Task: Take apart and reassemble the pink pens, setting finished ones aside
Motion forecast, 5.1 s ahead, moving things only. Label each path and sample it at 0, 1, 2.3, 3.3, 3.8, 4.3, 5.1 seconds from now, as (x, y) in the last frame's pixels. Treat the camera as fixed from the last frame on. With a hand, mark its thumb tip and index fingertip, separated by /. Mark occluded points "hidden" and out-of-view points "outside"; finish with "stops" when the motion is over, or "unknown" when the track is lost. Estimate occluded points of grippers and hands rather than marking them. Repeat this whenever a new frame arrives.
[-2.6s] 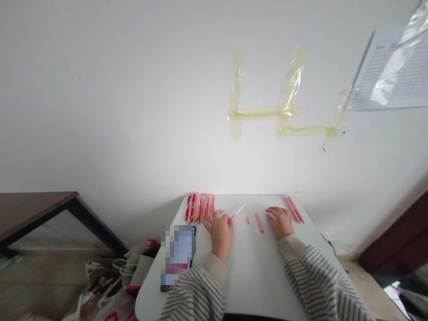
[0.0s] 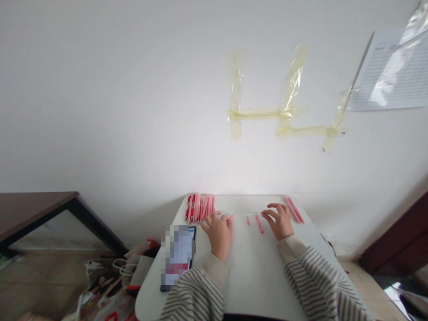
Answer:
pink pen front barrel: (230, 218) hidden hidden hidden (229, 218) (230, 219) (242, 223)
white pen refill: (253, 214) (249, 221) (242, 220) stops
left hand: (230, 218)/(229, 222) (234, 222)/(235, 219) (239, 229)/(238, 230) (243, 231)/(242, 232) (229, 220)/(228, 219) (227, 221)/(226, 222) (242, 225)/(242, 224)
right hand: (264, 213)/(262, 214) (261, 217)/(259, 217) (264, 216)/(261, 212) (264, 217)/(261, 213) (266, 216)/(263, 212) (266, 219)/(262, 214) (253, 222)/(250, 219)

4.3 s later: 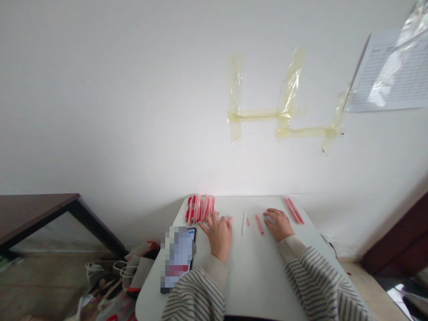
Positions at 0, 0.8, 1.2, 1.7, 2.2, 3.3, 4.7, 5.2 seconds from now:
pink pen front barrel: (230, 220) (242, 224) (244, 226) (244, 224) (244, 222) (240, 218) (228, 219) (228, 219)
left hand: (228, 222)/(227, 223) (243, 226)/(242, 225) (246, 226)/(245, 226) (242, 226)/(242, 223) (242, 223)/(243, 220) (237, 220)/(237, 219) (226, 224)/(225, 222) (235, 225)/(236, 222)
right hand: (266, 219)/(263, 215) (254, 223)/(250, 220) (252, 225)/(248, 223) (254, 222)/(250, 221) (254, 224)/(250, 222) (258, 220)/(253, 218) (258, 219)/(254, 216) (256, 223)/(249, 220)

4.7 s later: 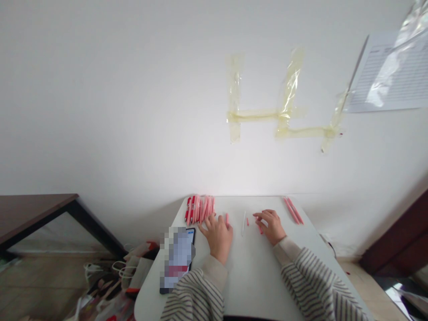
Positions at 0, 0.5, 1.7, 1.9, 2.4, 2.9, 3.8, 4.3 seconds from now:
small metal pen spring: (254, 218) (248, 219) (233, 223) stops
left hand: (225, 224)/(224, 222) (234, 226)/(235, 222) (230, 223)/(233, 225) (232, 224)/(234, 226) (234, 228)/(235, 228) (234, 227)/(234, 226) (222, 226)/(225, 227) (223, 225)/(225, 223)
right hand: (257, 220)/(253, 216) (255, 223)/(248, 220) (262, 218)/(259, 214) (265, 218)/(261, 213) stops

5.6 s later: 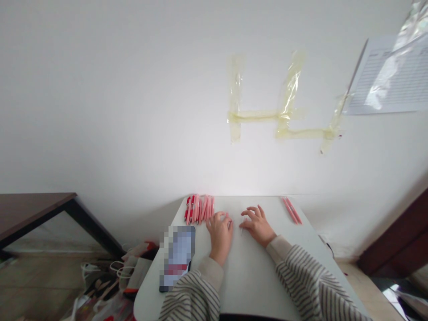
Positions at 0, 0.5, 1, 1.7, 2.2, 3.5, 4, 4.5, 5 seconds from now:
white pen refill: (242, 224) (242, 223) (245, 222) (244, 223) (242, 224) (242, 223) (242, 221) (247, 217) (248, 216)
small metal pen spring: (232, 221) (229, 219) (232, 220) (237, 224) (239, 224) (237, 223) (237, 221) (241, 217) (241, 216)
right hand: (244, 224)/(239, 228) (244, 221)/(240, 227) (247, 220)/(244, 221) (250, 221)/(246, 222) (246, 223)/(243, 223) (250, 221)/(248, 222) (252, 220)/(249, 221) (255, 218)/(253, 218) (256, 217)/(253, 217)

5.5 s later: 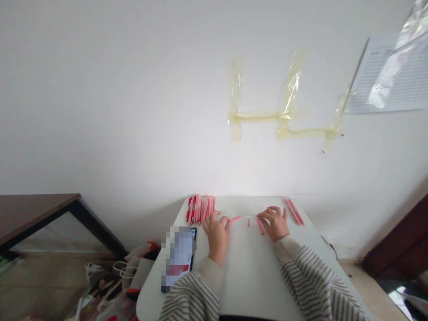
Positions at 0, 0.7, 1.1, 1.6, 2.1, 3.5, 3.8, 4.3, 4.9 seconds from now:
white pen refill: (251, 216) (250, 218) (251, 220) (251, 221) (252, 218) (250, 215) (242, 212) (237, 212) (236, 210)

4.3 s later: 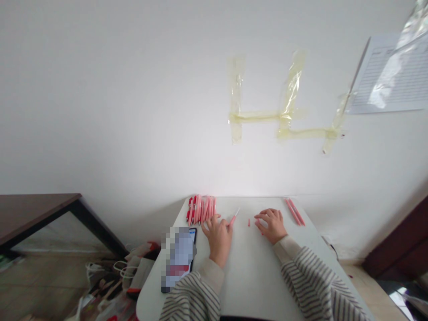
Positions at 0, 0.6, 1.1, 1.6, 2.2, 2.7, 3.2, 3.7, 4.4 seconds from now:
left hand: (230, 223)/(229, 226) (232, 227)/(229, 224) (235, 228)/(233, 220) (249, 228)/(248, 223) (247, 225)/(247, 225) (239, 224)/(239, 223) (239, 225)/(240, 223) (242, 224)/(242, 223) (243, 226)/(244, 224)

